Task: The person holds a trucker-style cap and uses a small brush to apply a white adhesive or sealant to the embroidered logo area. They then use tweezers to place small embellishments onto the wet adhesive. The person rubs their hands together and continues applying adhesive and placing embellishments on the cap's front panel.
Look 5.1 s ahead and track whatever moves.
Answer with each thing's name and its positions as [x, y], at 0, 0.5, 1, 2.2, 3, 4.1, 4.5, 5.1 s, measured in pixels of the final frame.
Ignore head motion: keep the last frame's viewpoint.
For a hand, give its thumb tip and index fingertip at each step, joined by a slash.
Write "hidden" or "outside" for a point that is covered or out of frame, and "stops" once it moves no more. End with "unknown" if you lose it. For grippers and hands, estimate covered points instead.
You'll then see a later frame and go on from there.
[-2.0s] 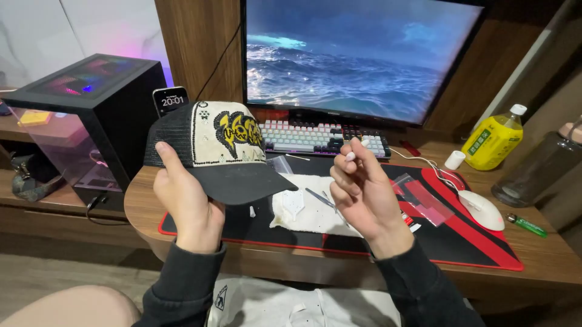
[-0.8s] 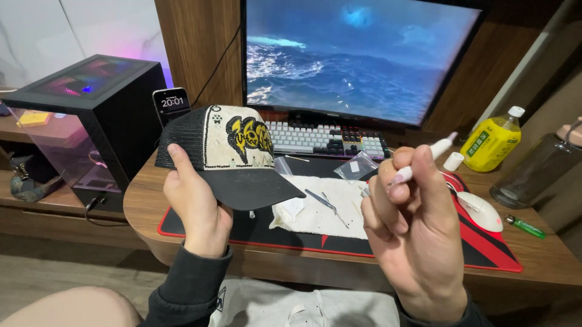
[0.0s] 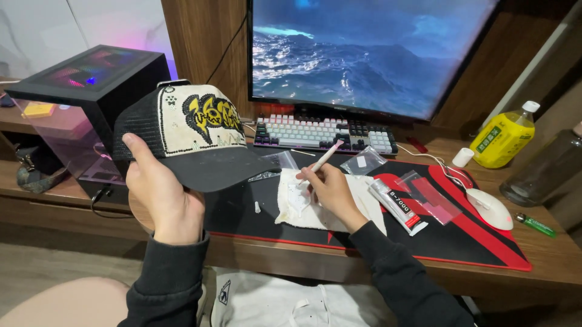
black and cream trucker cap with yellow logo: [189, 134] [193, 134] [193, 134] [194, 134] [196, 135] [311, 186] [324, 191] [323, 188]
white applicator pen with pink tip: [323, 160] [326, 159] [315, 164] [321, 176] [320, 176] [421, 203] [450, 244] [441, 265]
left hand: [125, 133]/[155, 144] [128, 131]/[157, 141] [127, 130]/[155, 141] [129, 131]/[157, 142] [129, 131]/[158, 141] [258, 171]/[267, 214] [274, 188]/[276, 235] [274, 190]/[273, 241]
right hand: [301, 167]/[303, 174] [305, 168]/[309, 171] [297, 172]/[301, 175] [304, 185]/[309, 191] [304, 186]/[309, 192] [363, 195]/[357, 185] [374, 218]/[378, 212] [363, 224]/[372, 217]

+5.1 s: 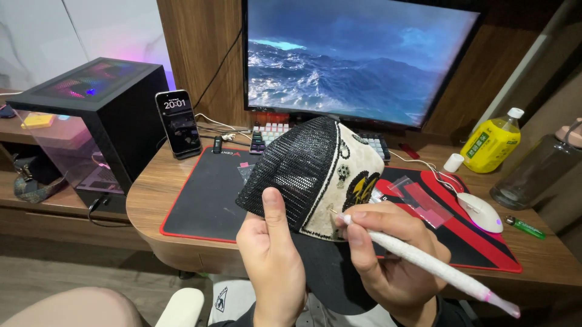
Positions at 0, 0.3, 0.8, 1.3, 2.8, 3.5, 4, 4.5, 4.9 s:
black and cream trucker cap with yellow logo: [316, 193] [315, 192] [315, 193] [312, 193] [278, 177] [256, 168] [281, 179] [305, 196] [317, 203]
white applicator pen with pink tip: [426, 263] [425, 262] [421, 262] [415, 257] [382, 177] hidden hidden hidden hidden
metal tweezers: hidden hidden hidden hidden hidden hidden [349, 201] [409, 129] [387, 193]
left hand: [268, 195]/[268, 244] [269, 195]/[269, 245] [269, 194]/[269, 243] [269, 192]/[270, 239] [219, 159]/[235, 195] [192, 154]/[214, 189] [219, 161]/[246, 189] [245, 170]/[256, 212] [260, 177]/[259, 225]
right hand: [352, 225]/[360, 218] [352, 223]/[359, 218] [351, 223]/[356, 217] [349, 220]/[352, 214] [374, 166]/[358, 150] [324, 205]/[329, 208] [344, 181]/[339, 188] [402, 150]/[395, 130] [363, 200]/[367, 191]

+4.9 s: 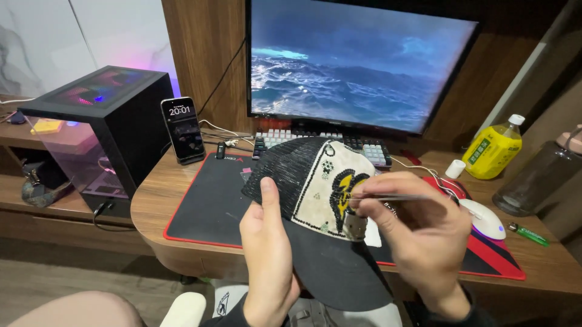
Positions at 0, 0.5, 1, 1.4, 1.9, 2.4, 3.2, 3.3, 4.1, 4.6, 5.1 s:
metal tweezers: [387, 197] [390, 235] [386, 235] [384, 235] [383, 235] [382, 236] [379, 221] [377, 225] stops
left hand: [263, 182]/[261, 228] [267, 190]/[267, 237] stops
right hand: [363, 203]/[367, 195] [350, 221]/[352, 215] [350, 222]/[352, 217] [351, 223]/[352, 218] [350, 223]/[351, 217] [351, 222]/[351, 216] [351, 213]/[353, 209] stops

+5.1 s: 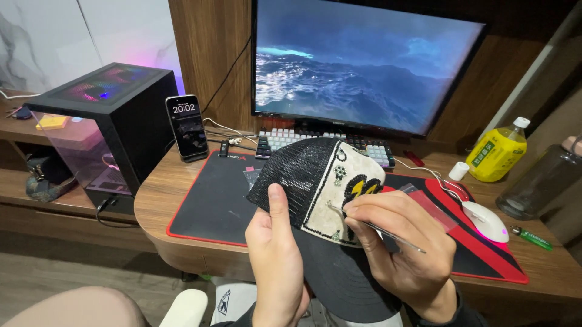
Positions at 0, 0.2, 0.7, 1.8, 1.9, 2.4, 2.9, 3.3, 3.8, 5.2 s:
black and cream trucker cap with yellow logo: [324, 210] [324, 210] [324, 208] [319, 189] [326, 195] [339, 203] [277, 165] [406, 101] [387, 118] [235, 195]
metal tweezers: [379, 230] [381, 229] [397, 223] hidden hidden hidden hidden [345, 222] stops
left hand: [270, 188]/[271, 235] [270, 189]/[271, 236] [270, 186]/[272, 232] [253, 159]/[273, 184] [259, 164]/[281, 183] [281, 178]/[266, 192] [208, 154]/[241, 148] [217, 148]/[276, 140] [206, 154]/[276, 133] [233, 140]/[292, 113]
right hand: [352, 218]/[352, 212] [353, 218]/[354, 213] [360, 211]/[360, 207] [346, 189]/[345, 172] [343, 190]/[342, 172] [340, 178]/[321, 171] [346, 170]/[295, 177] [444, 146]/[426, 142] [415, 150]/[396, 140] [286, 150]/[268, 145]

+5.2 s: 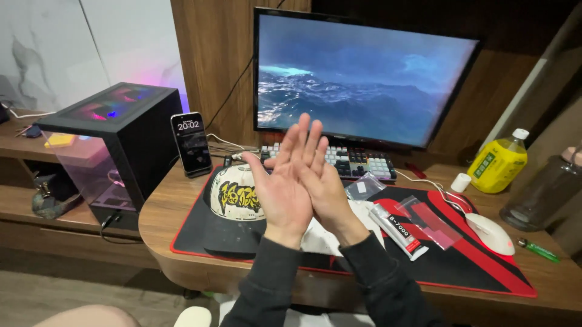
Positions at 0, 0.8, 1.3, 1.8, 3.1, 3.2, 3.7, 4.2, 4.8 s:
left hand: [242, 154]/[299, 126] [301, 155]/[330, 184] [354, 326]/[342, 290] [330, 292]/[333, 293] [320, 304]/[337, 249] [314, 269]/[330, 248] [313, 262]/[310, 241] outside/[356, 325] [362, 326]/[355, 324]
right hand: [294, 162]/[276, 157] [326, 192]/[325, 189] [371, 228]/[316, 197] [303, 241]/[340, 255] [326, 204]/[311, 207] [315, 215]/[312, 221] [296, 203]/[308, 248] [326, 260]/[361, 283] [336, 249]/[365, 286]

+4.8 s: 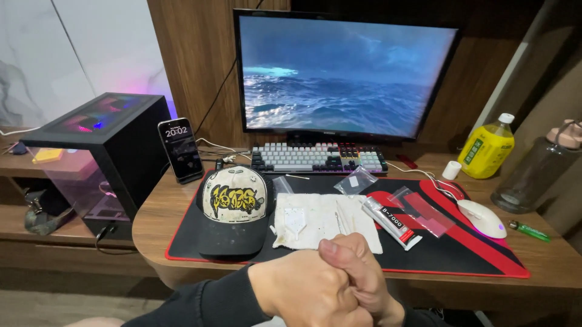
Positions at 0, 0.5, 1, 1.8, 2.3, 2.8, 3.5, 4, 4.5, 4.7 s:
left hand: [351, 316]/[344, 314] [328, 280]/[327, 281] [338, 326]/outside [303, 303]/[347, 259] [305, 263]/[323, 247] [329, 301]/[331, 302] [232, 173]/[280, 121] [226, 170]/[271, 134] [230, 172]/[266, 144] [228, 182]/[264, 146]
right hand: [322, 241]/[352, 276] [321, 215]/[316, 239] [325, 313]/[357, 299] [338, 211]/[323, 205] [280, 229]/[307, 239] [308, 299]/[342, 282] [312, 190]/[283, 183] [308, 196]/[288, 198] [295, 219]/[293, 206] [288, 214]/[294, 216]

